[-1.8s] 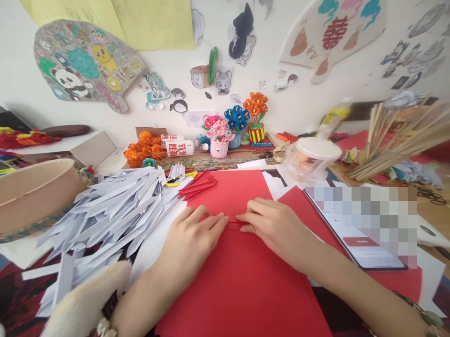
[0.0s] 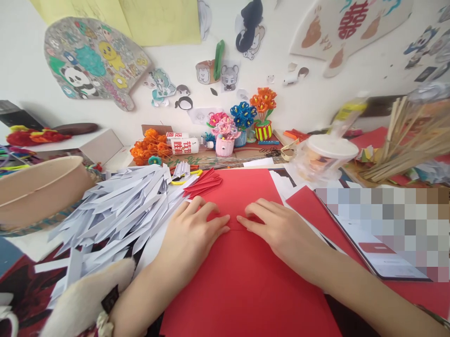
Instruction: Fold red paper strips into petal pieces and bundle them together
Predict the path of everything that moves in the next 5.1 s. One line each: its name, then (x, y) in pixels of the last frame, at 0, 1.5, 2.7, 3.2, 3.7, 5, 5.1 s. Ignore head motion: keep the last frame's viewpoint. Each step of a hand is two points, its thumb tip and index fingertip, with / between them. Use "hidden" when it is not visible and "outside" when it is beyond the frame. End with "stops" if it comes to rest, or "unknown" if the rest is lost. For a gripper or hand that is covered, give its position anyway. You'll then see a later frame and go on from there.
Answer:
left hand: (226, 225)/(229, 220) (225, 224)/(228, 223) (222, 226)/(228, 218) (229, 222)/(229, 220) (231, 219)/(229, 218) (234, 217)/(234, 227) (232, 214)/(231, 224)
right hand: (251, 221)/(242, 223) (254, 226)/(240, 223) (254, 226)/(239, 223) (251, 225)/(238, 220) (255, 219)/(241, 218) (247, 221)/(247, 228) (248, 224)/(252, 232)

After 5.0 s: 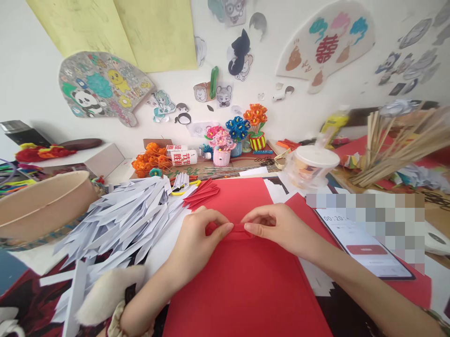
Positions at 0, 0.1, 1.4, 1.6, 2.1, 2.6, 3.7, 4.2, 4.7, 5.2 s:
folded red paper strip: (238, 229) (237, 227) (237, 237) (235, 237) (235, 235) (237, 233) (238, 233) (237, 227) (234, 220) (234, 222)
left hand: (231, 224)/(231, 234) (229, 222)/(229, 231) (222, 241)/(231, 243) (220, 241)/(225, 247) (225, 241)/(223, 246) (227, 234)/(224, 242) (231, 234)/(231, 243) (225, 231)/(228, 235) (213, 226)/(223, 225) (220, 222)/(218, 229)
right hand: (243, 228)/(243, 235) (244, 231)/(249, 239) (249, 235)/(245, 243) (252, 234)/(242, 241) (250, 236)/(250, 244) (245, 232)/(250, 240) (240, 232)/(242, 239) (248, 225)/(241, 227) (245, 212)/(237, 220) (246, 218)/(246, 223)

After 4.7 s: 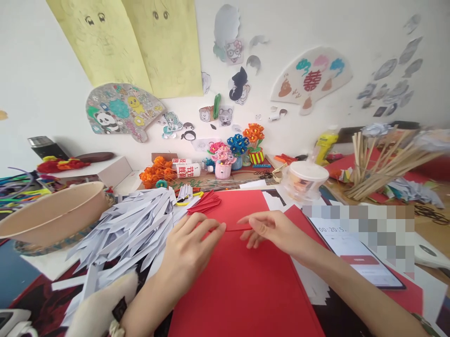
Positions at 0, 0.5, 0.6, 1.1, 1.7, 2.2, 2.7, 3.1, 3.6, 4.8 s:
folded red paper strip: (236, 227) (236, 230) (235, 230) (234, 228) (235, 230) (237, 231) (236, 232) (234, 231) hidden (224, 189)
left hand: (217, 232)/(225, 232) (223, 230)/(221, 237) (223, 229)/(220, 239) (221, 221)/(218, 237) (223, 223)/(217, 239) (231, 231)/(225, 241) (229, 232)/(223, 251) (223, 230)/(224, 227) (190, 189)/(189, 195) (167, 204)/(170, 211)
right hand: (246, 220)/(239, 229) (247, 226)/(247, 231) (247, 227)/(246, 232) (247, 225)/(247, 229) (244, 233)/(248, 240) (243, 236)/(247, 242) (243, 239)/(252, 246) (242, 234)/(244, 243) (249, 223)/(242, 214) (227, 188)/(224, 196)

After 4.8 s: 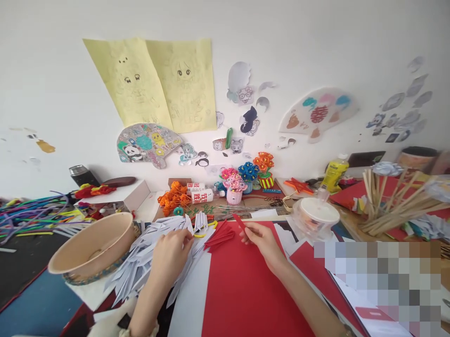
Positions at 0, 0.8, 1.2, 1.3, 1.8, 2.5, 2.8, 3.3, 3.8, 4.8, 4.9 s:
folded red paper strip: (240, 225) (237, 231) (233, 235) (233, 235) (230, 242) (232, 251) hidden hidden hidden hidden hidden
folded white paper strip: hidden hidden (223, 239) (228, 243) (228, 245) (231, 255) (230, 255) (227, 247) stops
left hand: (190, 238)/(192, 244) (198, 234)/(198, 239) (222, 239)/(222, 249) (227, 241)/(229, 254) (229, 245)/(221, 254) (227, 243)/(227, 242) (223, 241)/(221, 251) (222, 242)/(220, 245) (218, 239)/(216, 251) (219, 240)/(217, 244) (219, 240)/(218, 245)
right hand: (244, 227)/(240, 230) (238, 231)/(233, 242) (231, 243)/(222, 241) (230, 243)/(221, 242) (228, 245)/(220, 246) (232, 252)/(228, 265) (234, 247)/(229, 267) (226, 252)/(226, 263) (227, 249)/(224, 255) (229, 246)/(228, 255) (228, 247)/(228, 258)

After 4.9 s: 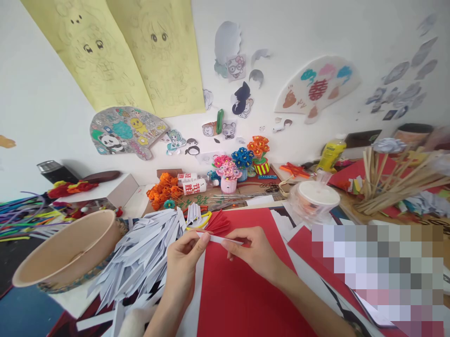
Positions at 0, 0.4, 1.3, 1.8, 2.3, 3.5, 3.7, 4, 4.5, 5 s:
folded white paper strip: (219, 240) (218, 241) (231, 271) (235, 237) (235, 233) (233, 249) (233, 246) (232, 244) (238, 230) (234, 237)
folded red paper petal: hidden hidden hidden hidden hidden (229, 251) (230, 249) (228, 249) (231, 245) (233, 234)
left hand: (211, 236)/(209, 241) (209, 235)/(207, 247) (213, 237)/(221, 239) (208, 236)/(212, 234) (197, 231)/(200, 231) (217, 251)/(235, 233) (217, 249)/(235, 232) (219, 249)/(235, 231) (219, 260)/(239, 232) (237, 259)/(232, 227)
right hand: (221, 243)/(222, 254) (220, 243)/(224, 257) (229, 267)/(224, 275) (236, 233)/(235, 243) (236, 229)/(237, 242) (232, 245)/(227, 251) (232, 243)/(229, 249) (234, 242)/(223, 242) (235, 240)/(226, 240) (233, 232)/(234, 237)

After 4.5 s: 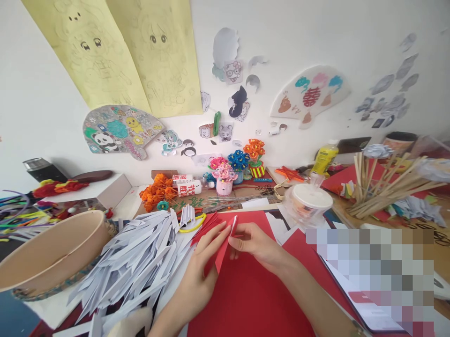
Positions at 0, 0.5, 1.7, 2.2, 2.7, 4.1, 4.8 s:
folded red paper strip: hidden hidden (234, 238) (234, 233) (232, 232) (228, 251) (228, 240)
folded white paper strip: (231, 231) (227, 239) (232, 244) (231, 235) (229, 234) (226, 250) (226, 241)
folded red paper petal: (224, 247) (227, 235) (228, 240) (228, 232) (227, 231) (223, 247) (224, 241)
left hand: (212, 263)/(233, 233) (230, 261)/(225, 229) (232, 253)/(231, 268) (224, 251)/(225, 243) (215, 252)/(223, 246) (229, 251)/(235, 262) (232, 257)/(231, 275)

